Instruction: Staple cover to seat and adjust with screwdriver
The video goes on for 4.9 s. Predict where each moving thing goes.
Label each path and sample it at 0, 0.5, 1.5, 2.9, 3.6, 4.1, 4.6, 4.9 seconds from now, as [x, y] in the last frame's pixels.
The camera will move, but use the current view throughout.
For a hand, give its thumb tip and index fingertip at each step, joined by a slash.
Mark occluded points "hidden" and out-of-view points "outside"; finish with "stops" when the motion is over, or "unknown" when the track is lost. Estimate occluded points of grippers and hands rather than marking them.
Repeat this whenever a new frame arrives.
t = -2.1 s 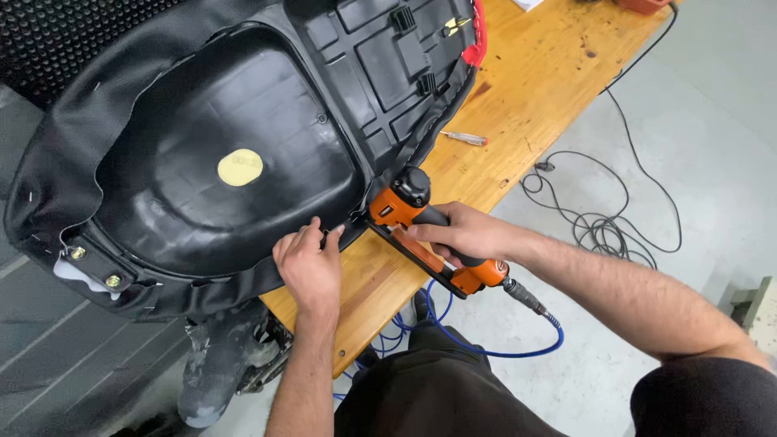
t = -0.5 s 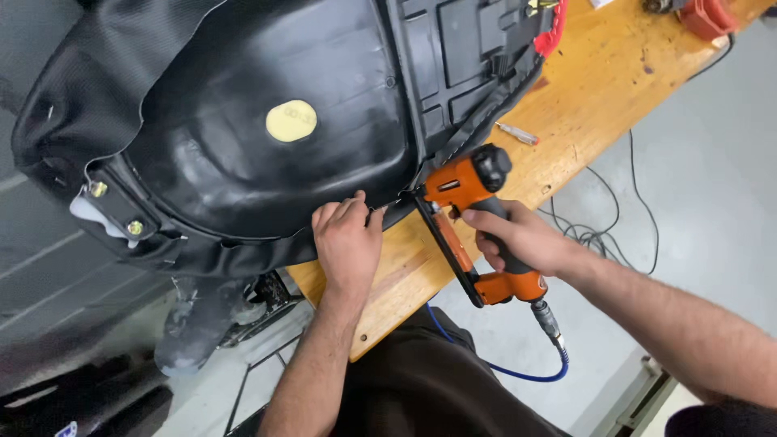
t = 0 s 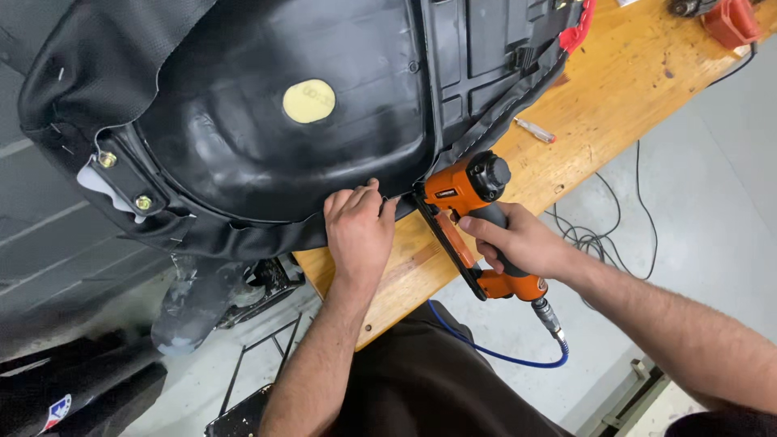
orange pneumatic staple gun: [478, 225] [466, 229] [492, 237] [475, 247] [462, 244] [455, 244] [452, 243] [485, 245]
black motorcycle seat with cover: [340, 76] [340, 79] [338, 77] [338, 84] [335, 93] [336, 101] [337, 91] [337, 87]
left hand: [389, 199]/[379, 204] [389, 200]/[378, 200] [388, 197]/[378, 201] [407, 218]/[371, 209] [384, 202]/[375, 203] [384, 199]/[375, 200] [383, 201]/[373, 197] [384, 200]/[372, 190]
right hand: [462, 226]/[482, 251] [439, 227]/[470, 258] [470, 239]/[495, 270] [455, 243]/[478, 274] [444, 241]/[466, 276] [431, 240]/[455, 273] [430, 239]/[453, 270] [459, 240]/[481, 278]

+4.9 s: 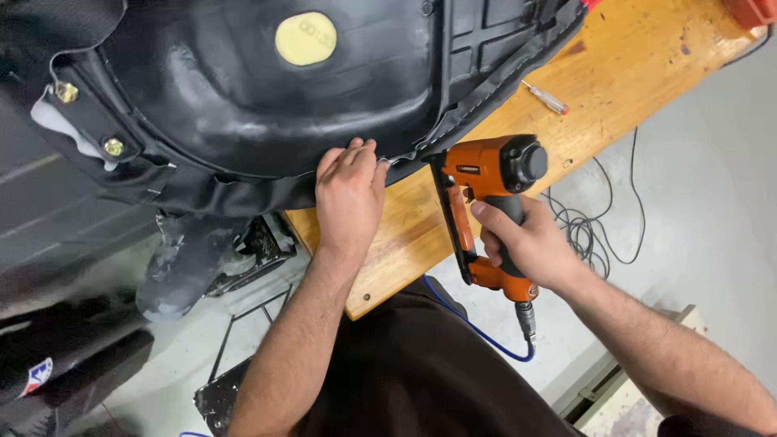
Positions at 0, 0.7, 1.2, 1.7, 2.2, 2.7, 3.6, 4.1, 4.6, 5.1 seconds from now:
orange pneumatic staple gun: [495, 211] [450, 225] [455, 223] [448, 219] [449, 219] [568, 252] [624, 230] [647, 208] [620, 230] [551, 260]
black motorcycle seat with cover: [340, 29] [341, 40] [341, 53] [344, 51] [341, 31] [362, 1] hidden hidden outside outside
right hand: [468, 205]/[489, 246] [425, 224]/[445, 258] [430, 219]/[451, 261] [423, 219]/[445, 253] [418, 218]/[439, 241] [545, 236]/[551, 275] [623, 245]/[604, 242] [645, 222]/[628, 217] [612, 227]/[609, 236] [541, 254]/[543, 278]

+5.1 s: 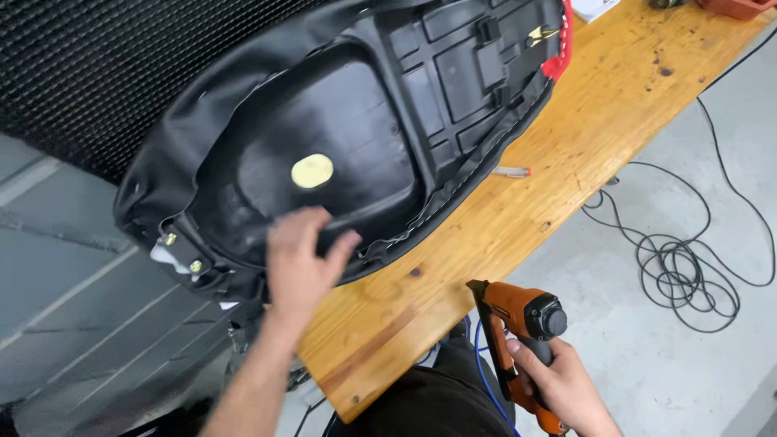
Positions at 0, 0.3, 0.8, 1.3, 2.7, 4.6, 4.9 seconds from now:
orange pneumatic staple gun: [524, 345] [490, 353] [471, 347] [453, 325] [441, 304] [416, 287] [416, 283]
black motorcycle seat with cover: [350, 136] [343, 140] [345, 141] [343, 140] [341, 157] hidden [277, 255]
left hand: [356, 236]/[330, 218] [380, 268]/[361, 249] [376, 255]/[368, 258] [380, 259]/[363, 262] [384, 250]/[370, 246] unknown
right hand: [510, 340]/[521, 365] [474, 348]/[492, 380] [456, 344]/[475, 366] [435, 324]/[451, 352] [423, 300]/[443, 335] [400, 286]/[423, 313] [399, 283]/[419, 304]

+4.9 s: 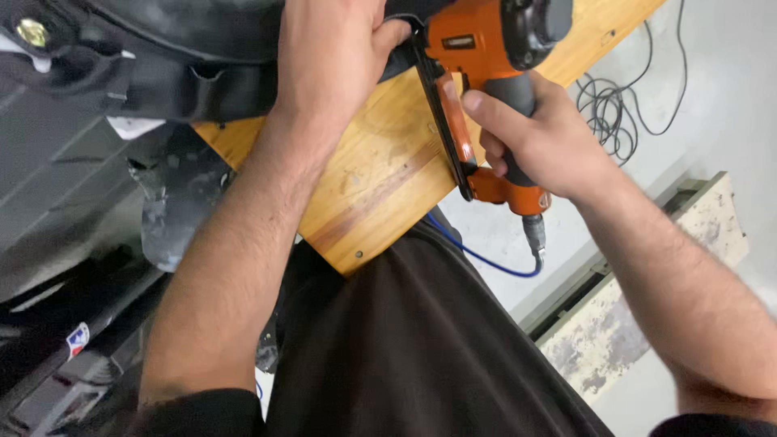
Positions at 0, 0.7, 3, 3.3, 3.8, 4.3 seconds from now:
orange pneumatic staple gun: [498, 97] [487, 124] [474, 93] [476, 90] [522, 91] [509, 99]
black motorcycle seat with cover: [206, 36] [202, 37] [201, 62] [199, 57] [198, 62] [211, 68]
left hand: [408, 29]/[369, 34] [412, 29]/[370, 33] [369, 36]/[364, 37] [374, 40]/[358, 42] [380, 41]/[359, 35] [389, 34]/[368, 37]
right hand: [466, 96]/[495, 132] [461, 137]/[481, 170] [440, 93]/[476, 133] [441, 95]/[480, 137] [490, 96]/[522, 137] [482, 109]/[512, 147]

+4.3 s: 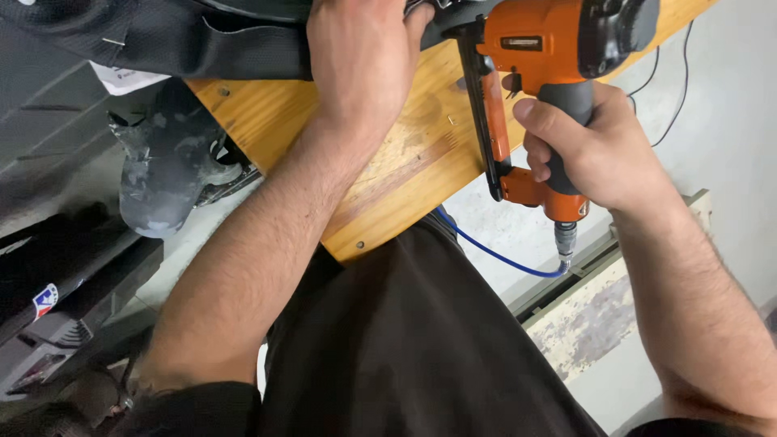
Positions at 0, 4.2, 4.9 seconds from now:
orange pneumatic staple gun: [552, 100] [519, 98] [683, 173]
black motorcycle seat with cover: [225, 22] [225, 1] outside
left hand: [427, 10]/[404, 10] outside/[398, 5] [413, 11]/outside
right hand: [521, 107]/[547, 152] [466, 75]/[495, 137] [646, 132]/[626, 175]

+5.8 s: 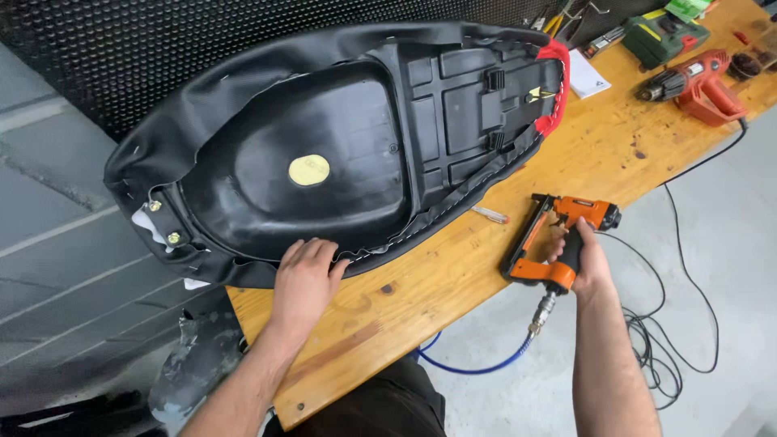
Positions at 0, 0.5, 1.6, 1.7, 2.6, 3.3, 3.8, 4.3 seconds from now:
orange pneumatic staple gun: [561, 239] [550, 215] [538, 217] stops
small clear screwdriver with red cap: [489, 214] [489, 214] [436, 275] [374, 293] [351, 278] stops
right hand: [578, 217]/[558, 232] [555, 198]/[566, 220] [426, 305]/[428, 271] [384, 318]/[377, 295] [371, 310]/[357, 290] [366, 298]/[362, 293] [367, 300]/[355, 290] [366, 301]/[356, 291]

